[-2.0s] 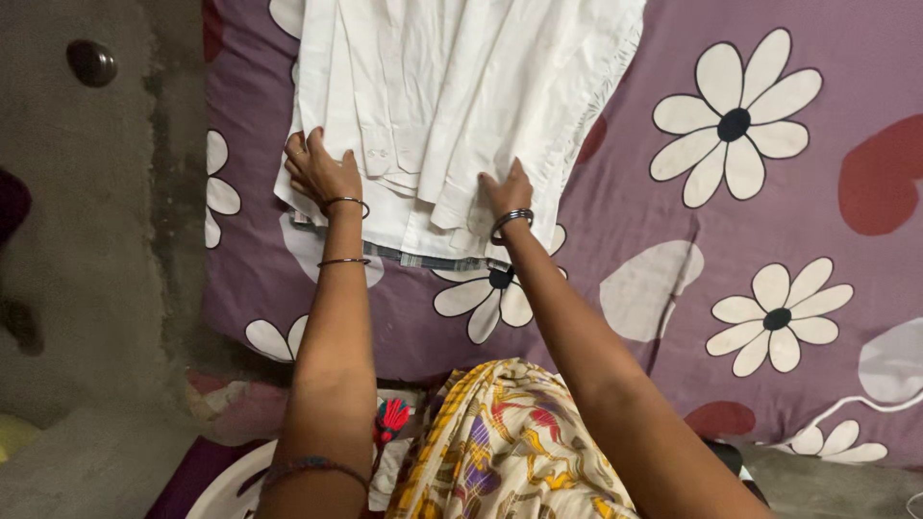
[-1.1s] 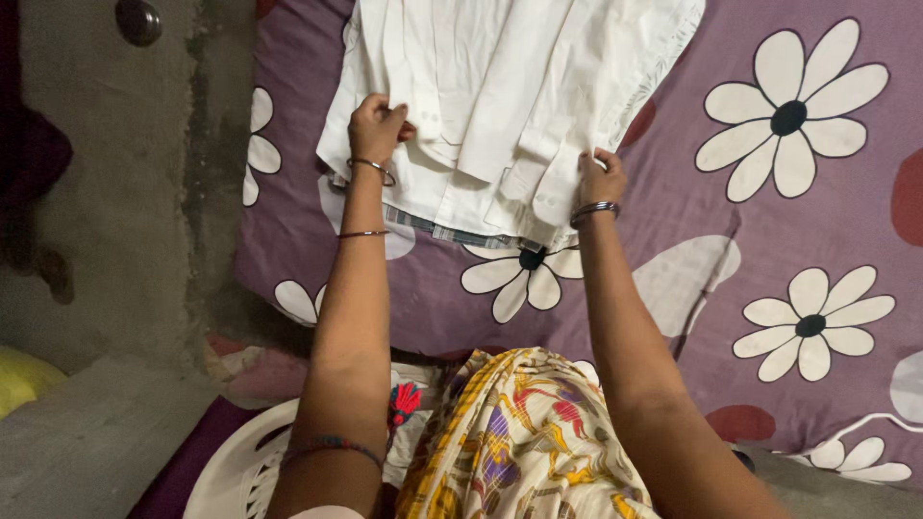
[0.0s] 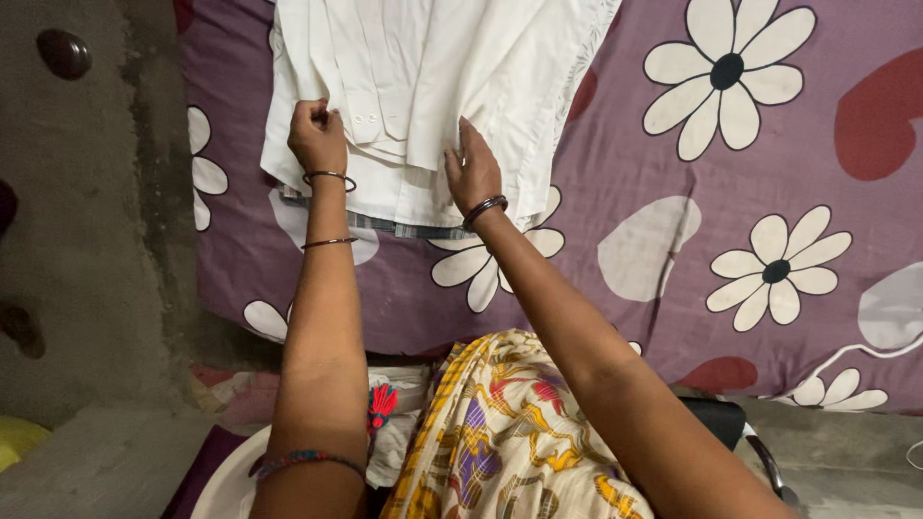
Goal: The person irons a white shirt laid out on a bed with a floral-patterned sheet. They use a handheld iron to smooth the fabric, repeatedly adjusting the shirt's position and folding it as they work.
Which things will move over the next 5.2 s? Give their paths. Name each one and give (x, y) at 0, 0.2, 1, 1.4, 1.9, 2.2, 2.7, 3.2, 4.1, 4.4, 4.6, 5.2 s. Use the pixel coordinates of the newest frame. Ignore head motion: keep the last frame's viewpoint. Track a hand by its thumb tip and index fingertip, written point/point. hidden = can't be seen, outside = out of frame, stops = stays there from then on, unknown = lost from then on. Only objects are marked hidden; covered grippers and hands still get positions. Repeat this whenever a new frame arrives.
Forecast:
white button-up shirt: (425, 69) (434, 74) (444, 73) (454, 78) (463, 79) (451, 78) (438, 73) (475, 78) (482, 82) (488, 78) (503, 74) (498, 80)
left hand: (334, 112)/(324, 109) (329, 116)/(317, 112) (336, 118)/(324, 114) (335, 129)/(326, 128) (337, 136)/(328, 132) (335, 139)/(325, 136) (332, 140)/(322, 140) (337, 148)/(329, 146) (329, 171)/(322, 169) (315, 158)/(300, 155) (375, 143)/(367, 148) (372, 145)/(355, 129)
right hand: (451, 151)/(465, 118) (480, 151)/(492, 128) (490, 135)/(506, 122) (539, 149)/(546, 143) (535, 171)/(540, 157) (444, 148)/(465, 118) (469, 146)/(498, 132) (562, 174)/(567, 171) (571, 200)/(574, 197) (576, 201)/(592, 188) (581, 200)/(610, 187) (571, 215)/(581, 204)

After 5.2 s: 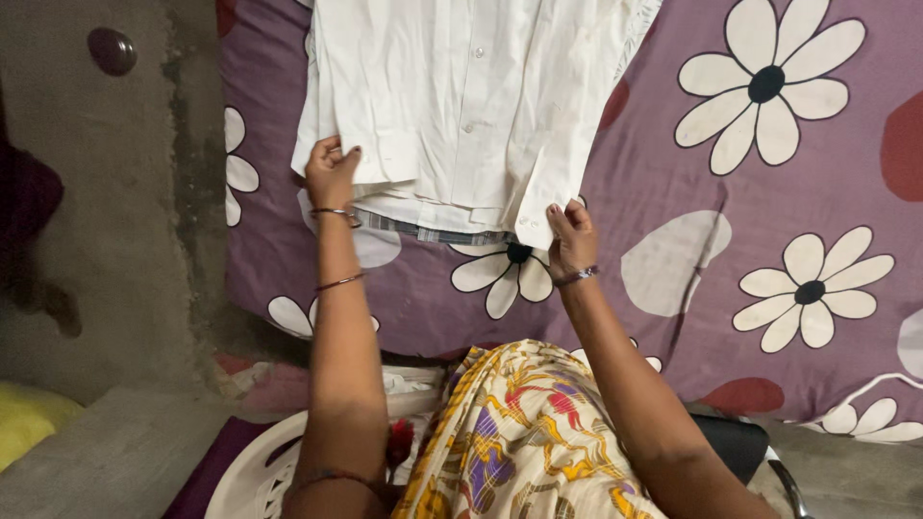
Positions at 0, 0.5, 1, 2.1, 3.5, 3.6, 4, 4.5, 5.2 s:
white button-up shirt: (470, 84) (460, 97) (442, 81) (417, 9) (427, 145) stops
left hand: (357, 150)/(342, 136) (330, 166)/(303, 151) (457, 183)/(432, 163) (446, 166)/(426, 161) (399, 218)/(404, 181) (399, 223)/(406, 188) (389, 217)/(387, 178) (356, 191)/(338, 158) (359, 130)/(323, 90)
right hand: (549, 211)/(560, 200) (523, 222)/(528, 218) (544, 77)/(559, 67) outside (472, 198)/(469, 156) (471, 218)/(462, 182) (474, 236)/(462, 203) (469, 266)/(459, 235) (456, 287)/(446, 257)

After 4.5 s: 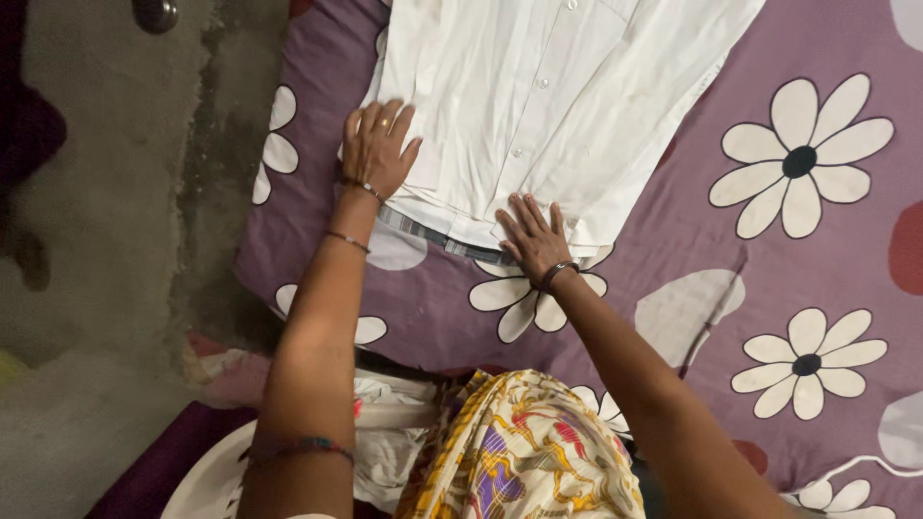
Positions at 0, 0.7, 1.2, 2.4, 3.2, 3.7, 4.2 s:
left hand: (418, 142)/(410, 107) (433, 88)/(412, 41) (446, 85)/(429, 34) (502, 221)/(511, 183) (471, 228)/(496, 200) (445, 204)/(456, 161) (400, 212)/(420, 172)
right hand: (503, 245)/(500, 214) (485, 262)/(482, 232) (475, 278)/(481, 243) (504, 226)/(512, 189) (492, 245)/(497, 205) (483, 252)/(482, 216) (494, 258)/(494, 224)

